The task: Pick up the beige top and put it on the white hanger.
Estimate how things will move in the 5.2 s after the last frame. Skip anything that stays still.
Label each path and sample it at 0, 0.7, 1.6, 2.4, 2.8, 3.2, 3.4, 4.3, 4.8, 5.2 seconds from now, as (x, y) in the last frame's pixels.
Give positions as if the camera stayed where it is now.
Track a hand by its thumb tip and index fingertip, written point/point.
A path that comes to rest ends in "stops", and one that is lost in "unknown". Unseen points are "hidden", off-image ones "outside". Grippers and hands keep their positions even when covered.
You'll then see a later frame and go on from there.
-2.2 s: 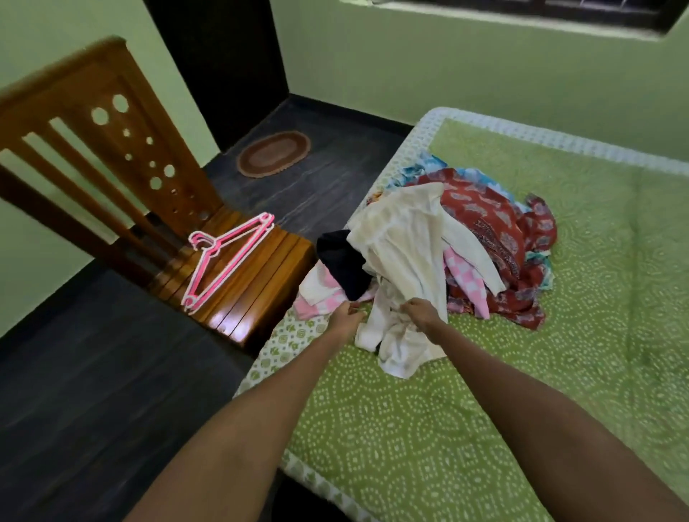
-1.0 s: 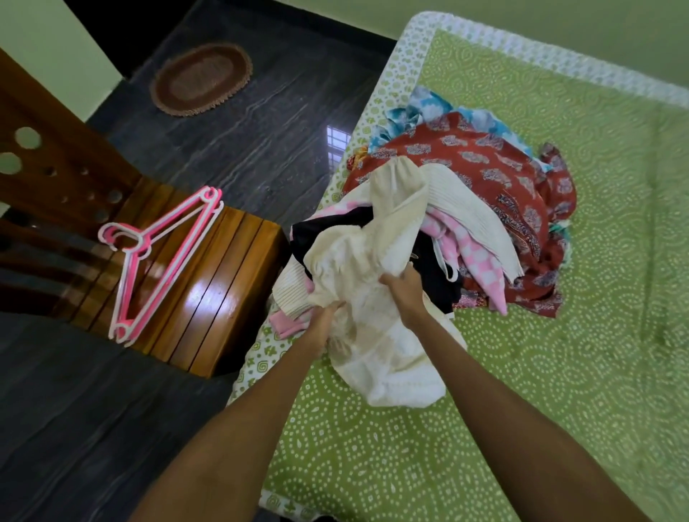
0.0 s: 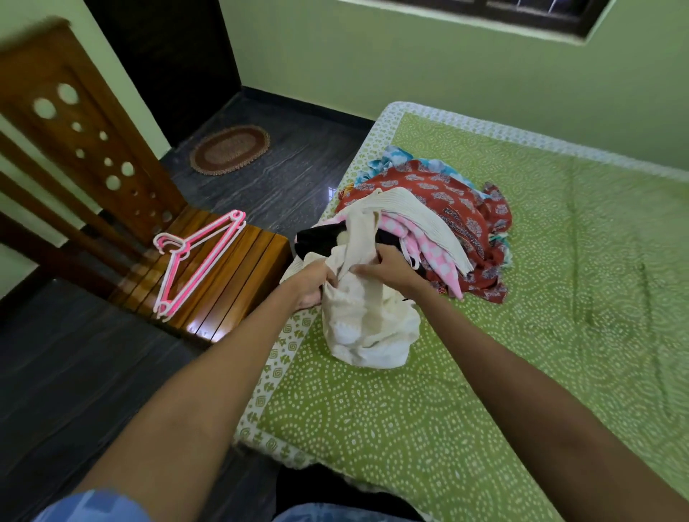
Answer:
beige striped top: (357, 296) (325, 289) (297, 340) (313, 319) (333, 373) (340, 361) (335, 365) (332, 376) stops
white plastic hanger: (196, 258) (196, 258) (196, 258) (196, 258) (196, 258) (196, 258) (196, 258) (197, 252) (225, 229) (312, 267)
left hand: (335, 288)/(348, 274) (299, 236)/(304, 242) (171, 196)/(181, 215) (230, 283)/(231, 287) (269, 293)/(267, 289) (283, 266)/(280, 259) (271, 263)/(269, 251) (162, 279)/(163, 283) (181, 253)/(185, 256) (275, 264)/(277, 264)
right hand: (354, 263)/(368, 264) (348, 289)/(363, 228) (315, 363)/(308, 373) (364, 373)/(378, 368) (416, 343)/(412, 343) (398, 277)/(403, 272) (341, 271)/(348, 261) (205, 273)/(195, 269) (237, 230)/(251, 208) (321, 249)/(326, 255)

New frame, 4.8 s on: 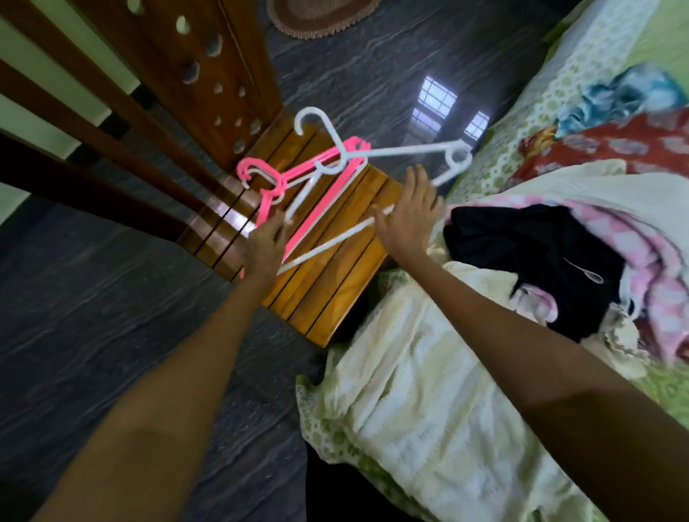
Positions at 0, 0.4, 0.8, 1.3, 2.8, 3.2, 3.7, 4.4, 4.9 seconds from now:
beige striped top: (452, 414) (452, 414) (456, 410) (451, 407) (447, 405) (448, 404) (464, 402) (568, 467) outside
white plastic hanger: (361, 194) (490, 296) (587, 375) (621, 408) (495, 336) (510, 324) (524, 333) (638, 370) outside
left hand: (291, 225)/(295, 228) (438, 283)/(435, 276) (517, 297)/(522, 282) (510, 293)/(507, 283) (519, 304)/(491, 337) (512, 305)/(498, 328) (572, 330)/(518, 327) outside/(661, 432) unknown
right hand: (386, 206)/(417, 171) (525, 281)/(535, 296) (657, 384)/(639, 393) (673, 396)/(665, 416) (568, 356)/(555, 356) (594, 381)/(590, 376) (591, 400)/(594, 371) outside outside

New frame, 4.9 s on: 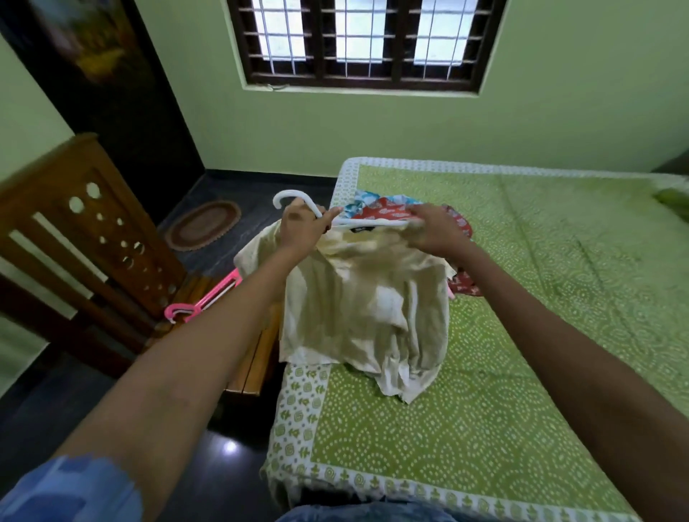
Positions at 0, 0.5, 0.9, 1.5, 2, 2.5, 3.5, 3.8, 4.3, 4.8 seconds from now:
beige striped top: (361, 299) (342, 294) (339, 281) (339, 288) (344, 283) (335, 277) (409, 292) (501, 322) outside outside
white plastic hanger: (339, 226) (333, 207) (332, 187) (337, 178) (345, 176) (341, 164) (449, 168) (598, 183) outside outside
left hand: (337, 205)/(324, 231) (285, 199)/(292, 176) (284, 192)/(281, 183) (294, 188)/(276, 202) (265, 188)/(276, 187) (286, 164)/(282, 176) (376, 159)/(382, 149) (514, 154)/(518, 155) outside outside
right hand: (405, 236)/(407, 221) (435, 206)/(428, 201) (431, 188)/(428, 179) (407, 195)/(410, 191) (435, 176)/(429, 167) (409, 167)/(402, 154) (575, 194)/(581, 196) outside outside unknown

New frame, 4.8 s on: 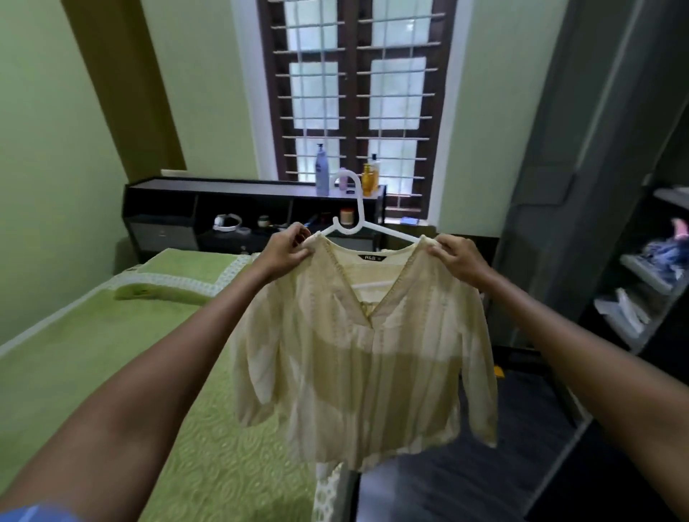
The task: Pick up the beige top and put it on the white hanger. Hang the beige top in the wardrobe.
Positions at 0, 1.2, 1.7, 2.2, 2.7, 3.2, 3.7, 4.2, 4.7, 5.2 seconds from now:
beige striped top: (366, 355) (558, 245) (639, 213) outside outside outside outside outside outside outside
white plastic hanger: (364, 245) (600, 187) outside outside outside outside outside outside outside outside
left hand: (309, 251)/(308, 241) (556, 173)/(554, 176) outside outside outside outside outside outside outside outside
right hand: (429, 248)/(432, 257) (637, 185)/(646, 188) outside outside outside outside outside outside outside outside

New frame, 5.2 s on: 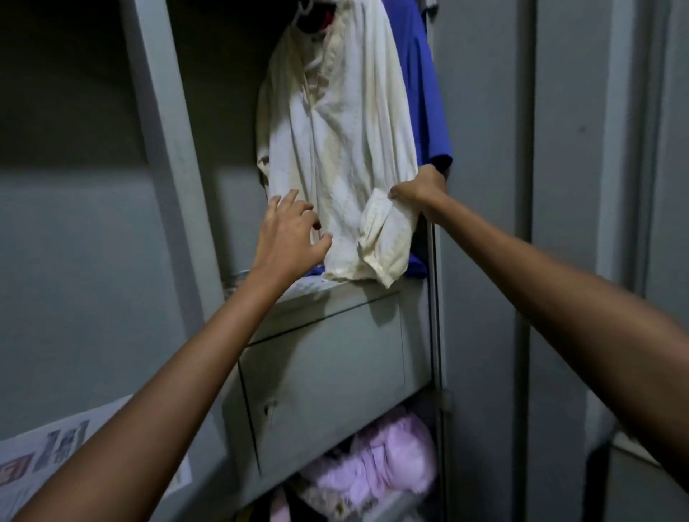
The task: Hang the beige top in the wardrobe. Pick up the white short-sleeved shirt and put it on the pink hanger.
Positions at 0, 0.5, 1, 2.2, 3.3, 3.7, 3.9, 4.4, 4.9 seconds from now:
beige striped top: (339, 151) (361, 213) hidden hidden hidden hidden hidden hidden hidden
left hand: (330, 232)/(317, 228) (426, 421)/(412, 403) outside outside unknown
right hand: (388, 193)/(408, 185) (466, 374)/(473, 388) outside outside unknown

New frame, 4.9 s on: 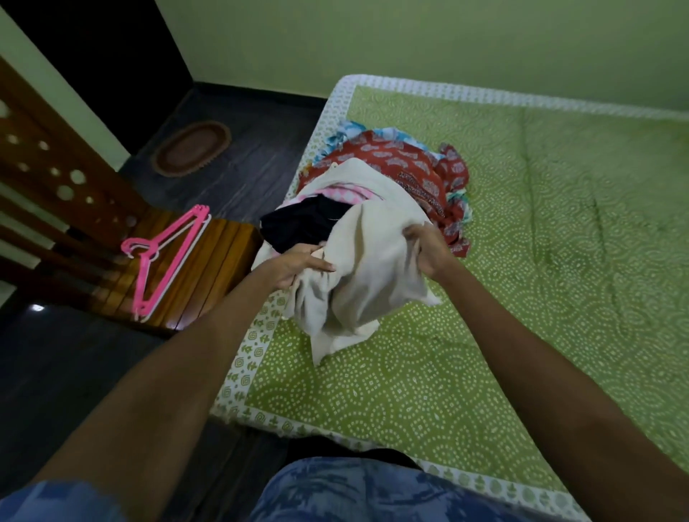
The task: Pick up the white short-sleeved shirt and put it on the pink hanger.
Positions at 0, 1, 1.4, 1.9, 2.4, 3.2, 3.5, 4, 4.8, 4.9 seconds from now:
white short-sleeved shirt: (364, 269) (316, 236) (302, 243) (300, 233) (293, 245) (319, 310) (317, 290) (306, 273) stops
pink plastic hanger: (167, 256) (167, 256) (167, 256) (167, 256) (167, 256) (167, 256) (167, 256) (167, 256) (161, 229) (182, 222)
left hand: (332, 274)/(334, 264) (283, 136)/(285, 120) (286, 189)/(286, 165) (279, 185)/(275, 167) (207, 176)/(208, 192) (257, 271)/(249, 267) (251, 248)/(246, 243) (135, 286)/(138, 287) (137, 264)/(141, 267) (145, 256)/(150, 258)
right hand: (397, 230)/(397, 226) (292, 166)/(313, 177) (275, 139)/(274, 153) (301, 202)/(284, 158) (359, 175)/(356, 178) (361, 264)/(366, 261) (331, 239)/(338, 225) (179, 260)/(182, 266) (175, 235)/(178, 235) (187, 223)/(192, 217)

